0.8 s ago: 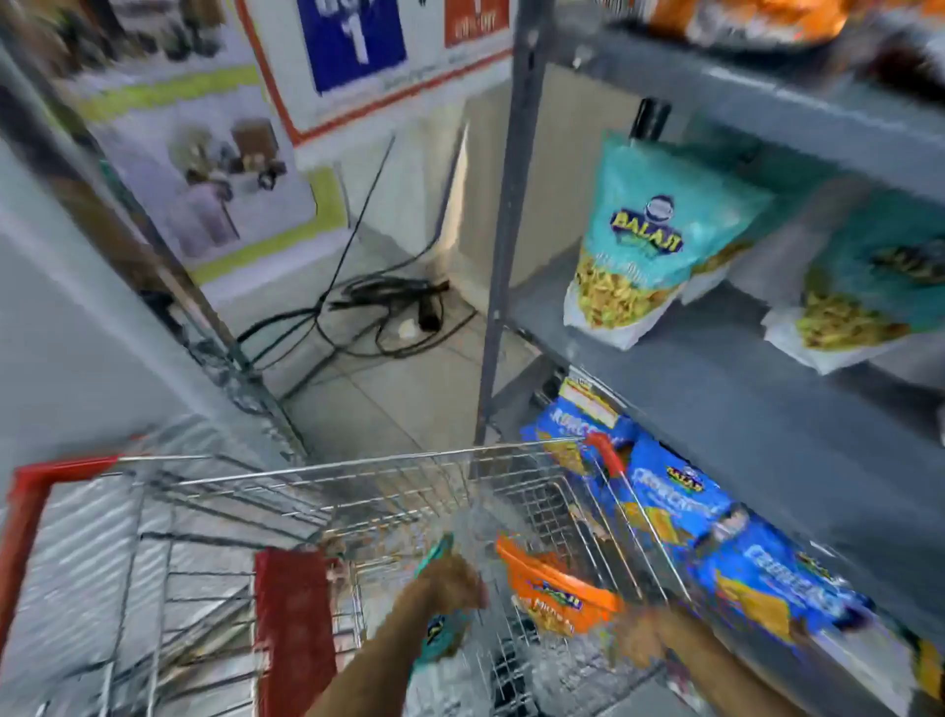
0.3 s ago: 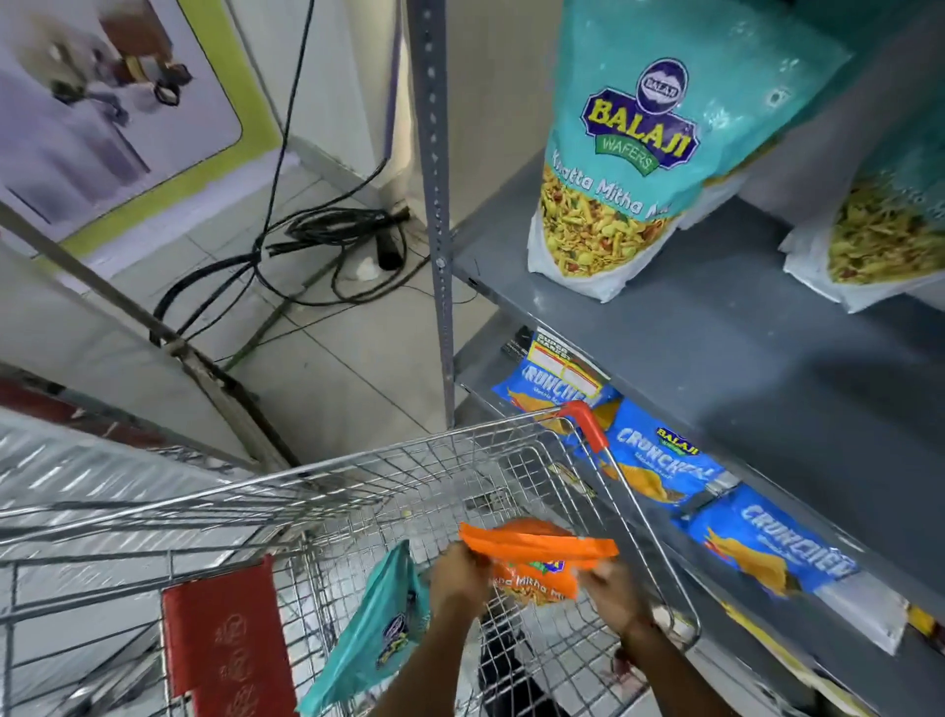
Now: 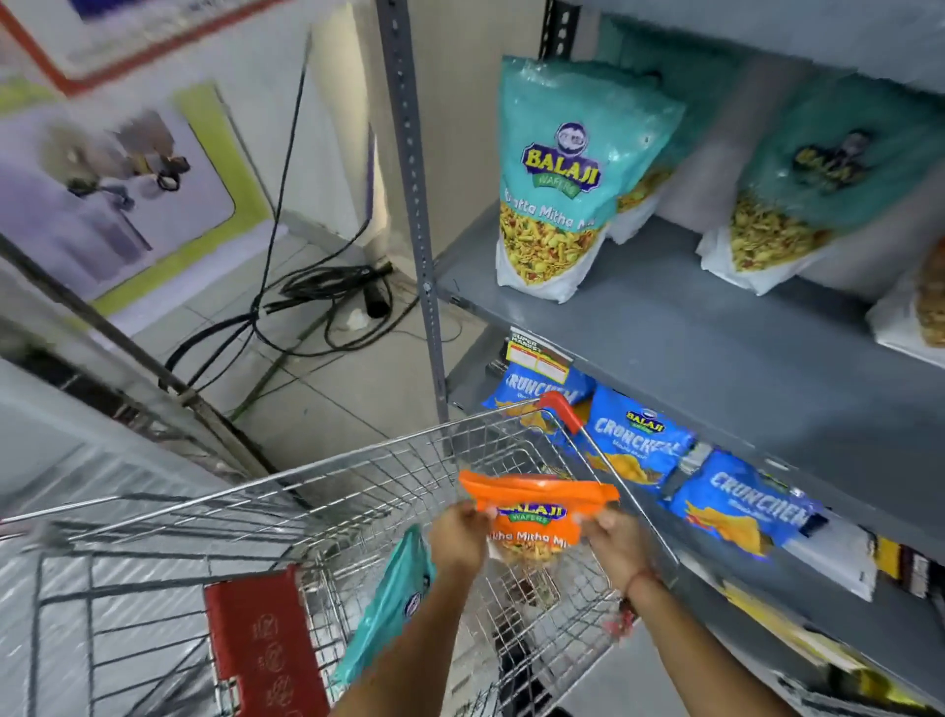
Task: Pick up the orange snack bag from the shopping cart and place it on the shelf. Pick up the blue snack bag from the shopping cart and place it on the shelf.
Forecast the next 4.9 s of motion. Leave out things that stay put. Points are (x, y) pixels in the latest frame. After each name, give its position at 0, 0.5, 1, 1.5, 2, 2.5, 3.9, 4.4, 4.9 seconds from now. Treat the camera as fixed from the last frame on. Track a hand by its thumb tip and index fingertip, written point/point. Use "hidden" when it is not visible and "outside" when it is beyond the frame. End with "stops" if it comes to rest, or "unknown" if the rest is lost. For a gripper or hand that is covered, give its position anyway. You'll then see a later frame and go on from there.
orange Balaji Tikha Mitha Mix snack bag: (533, 519) (711, 524) hidden outside outside outside hidden hidden outside
teal-blue Balaji Khatta Mitha Mix snack bag: (393, 603) (393, 603) hidden hidden hidden hidden (389, 604) (414, 557) (599, 417)
left hand: (495, 508)/(498, 521) (603, 378)/(587, 421) unknown
right hand: (572, 514)/(587, 542) (828, 446)/(841, 515) unknown

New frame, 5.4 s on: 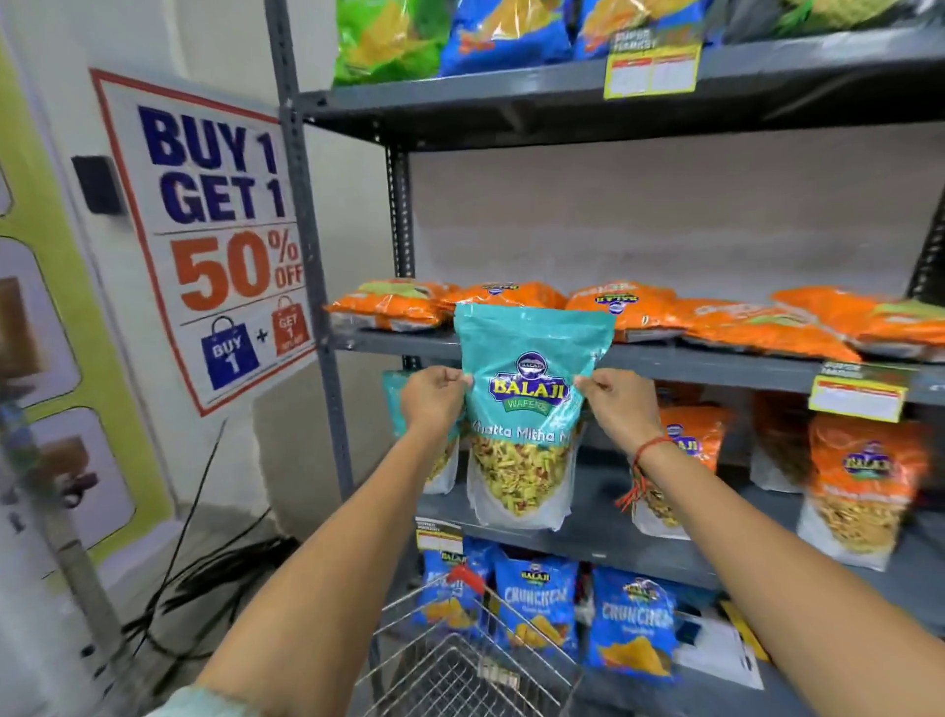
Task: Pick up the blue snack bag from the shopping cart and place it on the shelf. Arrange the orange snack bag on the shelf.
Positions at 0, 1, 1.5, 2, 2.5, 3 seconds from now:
teal-blue Balaji Khatta Mitha Mix snack bag: (526, 414) (549, 439) (554, 448) (548, 451) (550, 442) (550, 442)
left hand: (467, 376)/(469, 389) (514, 421)/(516, 423) (539, 485)/(520, 466) (529, 488)/(514, 469) (592, 477)/(574, 454) (654, 531)/(629, 501)
right hand: (576, 375)/(600, 406) (583, 424)/(589, 445) (563, 491)/(580, 475) (553, 503)/(563, 485) (612, 504)/(626, 483) (706, 526)/(722, 512)

